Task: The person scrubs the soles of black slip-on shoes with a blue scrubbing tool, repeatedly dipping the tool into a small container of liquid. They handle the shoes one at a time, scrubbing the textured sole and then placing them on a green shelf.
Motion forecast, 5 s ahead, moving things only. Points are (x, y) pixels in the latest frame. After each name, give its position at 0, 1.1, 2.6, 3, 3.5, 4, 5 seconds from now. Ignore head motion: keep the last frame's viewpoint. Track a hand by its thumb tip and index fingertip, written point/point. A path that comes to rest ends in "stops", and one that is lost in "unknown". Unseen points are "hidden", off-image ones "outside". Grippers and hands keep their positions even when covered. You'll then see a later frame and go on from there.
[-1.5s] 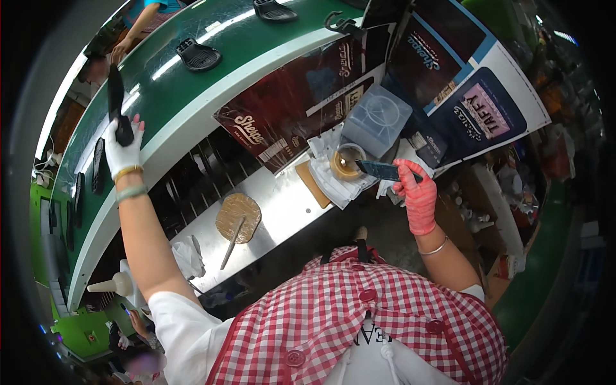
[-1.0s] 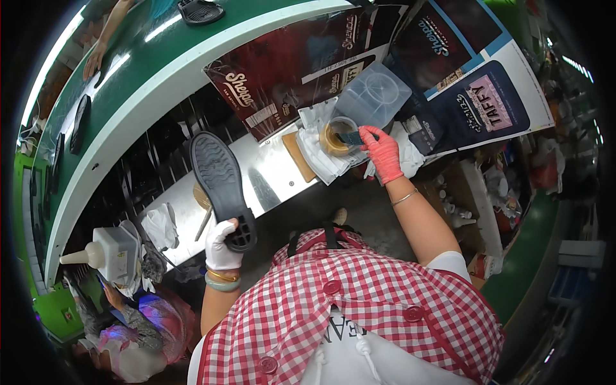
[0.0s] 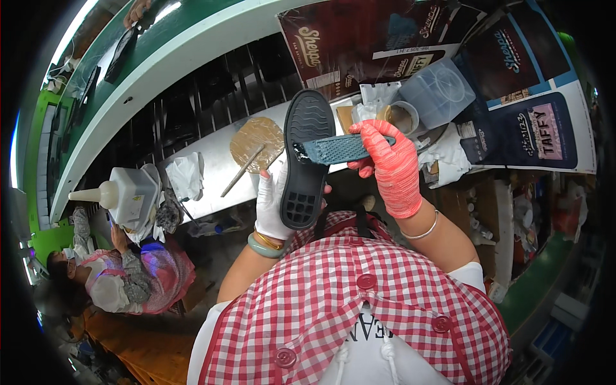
blue scrubbing brush: (339, 149) (326, 191) (415, 127) (406, 128) (337, 160) (334, 147) (332, 199)
black shoe sole: (307, 159) (324, 157) (281, 166) (294, 182) (302, 144) (307, 147) (316, 151)
left hand: (255, 170)/(305, 156) (275, 147)/(324, 143) (256, 169)/(275, 155) (269, 192)/(294, 188) (273, 168)/(308, 156) (278, 183)/(316, 163) (274, 175)/(318, 164)
right hand: (367, 129)/(354, 130) (342, 170)/(333, 172) (436, 121)/(431, 120) (418, 122)/(417, 122) (366, 139)/(352, 139) (359, 136)/(350, 130) (351, 181)/(340, 181)

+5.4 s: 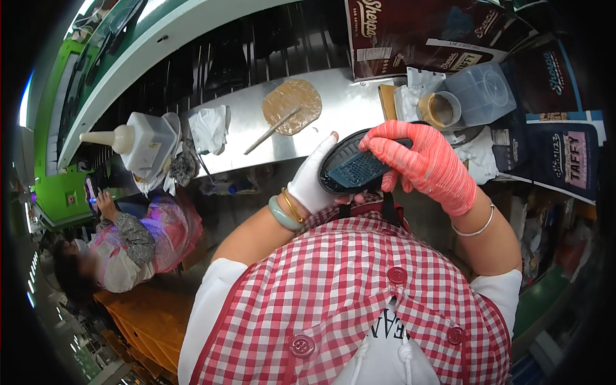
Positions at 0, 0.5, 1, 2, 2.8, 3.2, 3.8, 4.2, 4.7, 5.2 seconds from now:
blue scrubbing brush: (360, 168) (359, 174) (395, 176) (429, 107) (458, 99) (447, 102) (470, 94) (474, 145) (466, 147) (474, 128)
black shoe sole: (356, 159) (358, 175) (360, 176) (359, 131) (355, 111) (350, 92) outside outside outside outside
left hand: (331, 134)/(367, 149) (334, 141)/(359, 162) (328, 137)/(350, 162) (308, 157)/(360, 149) (322, 137)/(354, 126) (320, 128)/(349, 103) outside outside outside outside
right hand: (375, 142)/(367, 148) (362, 157)/(361, 157) (408, 159)/(403, 160) (463, 108)/(450, 99) (503, 108)/(490, 95) (494, 105)/(480, 96) (516, 112)/(502, 96) (506, 156)/(493, 146) (495, 155)/(484, 146) (502, 136)/(493, 129)

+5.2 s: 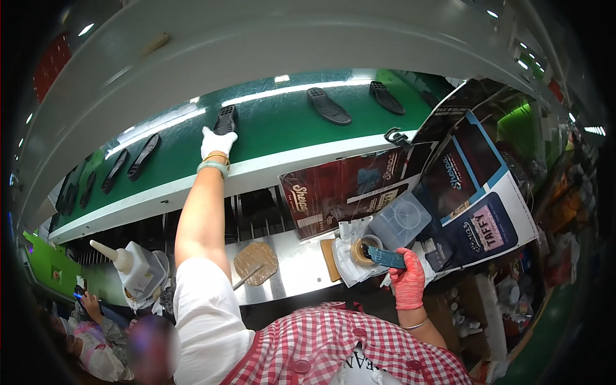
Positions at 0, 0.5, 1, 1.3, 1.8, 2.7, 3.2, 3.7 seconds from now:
blue scrubbing brush: (386, 258) (359, 241) (249, 234) (244, 233) (240, 239) (305, 229) (319, 240) (325, 253)
black shoe sole: (225, 121) (189, 158) (225, 223) (229, 227) (233, 222) (229, 131) (251, 110) (277, 134)
left hand: (234, 135)/(204, 128) (155, 141)/(173, 134) (217, 175)/(252, 179) (226, 177)/(258, 188) (228, 174)/(262, 184) (211, 93)/(222, 96) (267, 111)/(237, 92) (205, 128)/(191, 121)
right hand: (410, 254)/(403, 252) (389, 235)/(378, 233) (274, 221)/(265, 221) (265, 219)/(259, 220) (259, 225)/(252, 228) (343, 232)/(330, 227) (352, 240)/(341, 237) (359, 255)/(348, 252)

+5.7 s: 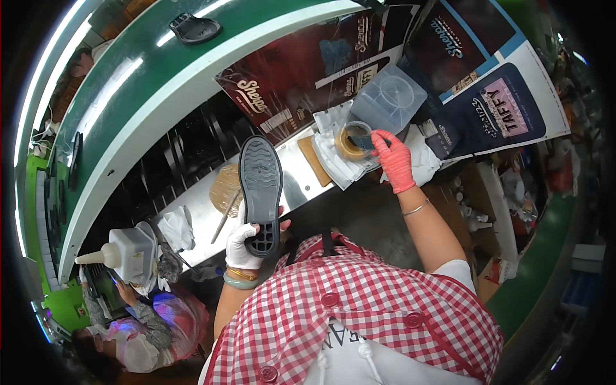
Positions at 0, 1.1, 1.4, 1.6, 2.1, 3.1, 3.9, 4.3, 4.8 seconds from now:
blue scrubbing brush: (364, 141) (317, 181) (311, 188) (315, 194) (313, 217) (313, 243) (339, 231) (371, 146) (364, 146)
black shoe sole: (261, 194) (282, 192) (290, 193) (294, 194) (290, 185) (317, 239) (319, 236) (265, 203) (280, 205)
left hand: (258, 228)/(259, 194) (248, 203)/(282, 190) (251, 206)/(289, 187) (255, 205)/(294, 187) (250, 196)/(287, 175) (297, 195)/(331, 208) (292, 204)/(319, 221) (232, 210)/(256, 195) (264, 222)/(283, 213)
right hand: (374, 137)/(372, 135) (341, 160)/(332, 163) (330, 169)/(321, 172) (332, 175)/(323, 178) (328, 202)/(320, 202) (310, 225)/(310, 225) (350, 215)/(345, 216) (383, 140)/(381, 137) (374, 137)/(373, 137)

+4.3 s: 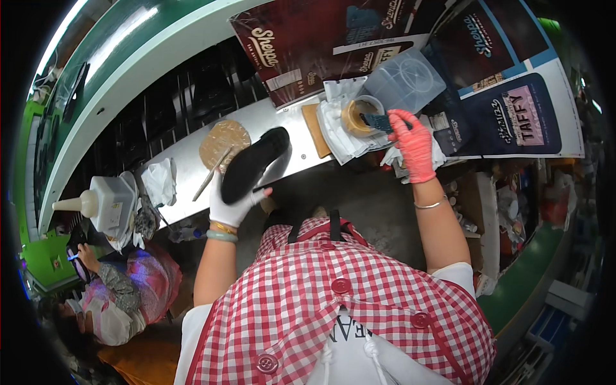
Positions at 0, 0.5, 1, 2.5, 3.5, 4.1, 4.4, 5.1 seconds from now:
blue scrubbing brush: (378, 122) (369, 123) (311, 163) (291, 127) (279, 193) (240, 186) (229, 177) (243, 169)
black shoe sole: (255, 165) (271, 170) (272, 163) (259, 165) (266, 156) (256, 189) (246, 182) (249, 175)
left hand: (218, 167)/(246, 155) (250, 186)/(273, 179) (249, 180)/(274, 171) (247, 219)/(269, 179) (233, 176)/(263, 162) (235, 171)/(255, 175) (225, 163)/(242, 174) (224, 154)/(237, 167)
right hand: (393, 117)/(390, 115) (382, 115)/(381, 115) (335, 145)/(324, 148) (318, 102)/(303, 108) (291, 178)/(283, 177) (240, 170)/(242, 173) (229, 162)/(233, 165) (244, 156)/(249, 159)

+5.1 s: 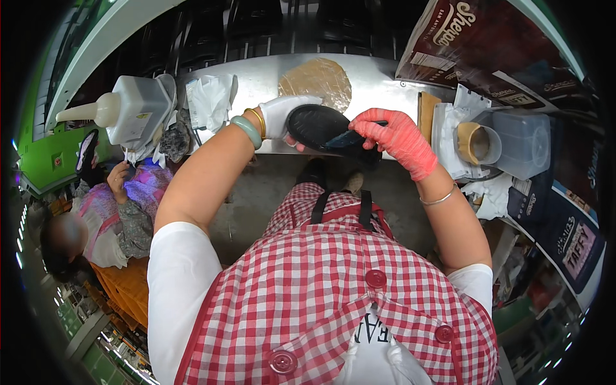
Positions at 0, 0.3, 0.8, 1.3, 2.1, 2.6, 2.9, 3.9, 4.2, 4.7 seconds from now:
blue scrubbing brush: (346, 139) (359, 144) (401, 152) (399, 194) (523, 208) (471, 161) (491, 171) (482, 155) (462, 173) (440, 196)
black shoe sole: (329, 132) (331, 131) (344, 134) (379, 119) hidden hidden hidden hidden hidden hidden
black shoe sole: hidden hidden hidden hidden hidden hidden hidden (370, 150) (378, 157) (400, 171)
left hand: (319, 101)/(325, 122) (318, 98)/(322, 123) (312, 108)/(338, 127) (337, 122)/(378, 136) unknown
right hand: (358, 126)/(355, 127) (374, 134)/(370, 134) (430, 149)/(420, 143) (419, 215)/(425, 196) (518, 247)/(531, 227) (482, 197)/(489, 184) (505, 189)/(502, 182) (497, 161)/(492, 156) (496, 177)/(485, 169) (473, 194)/(458, 180)

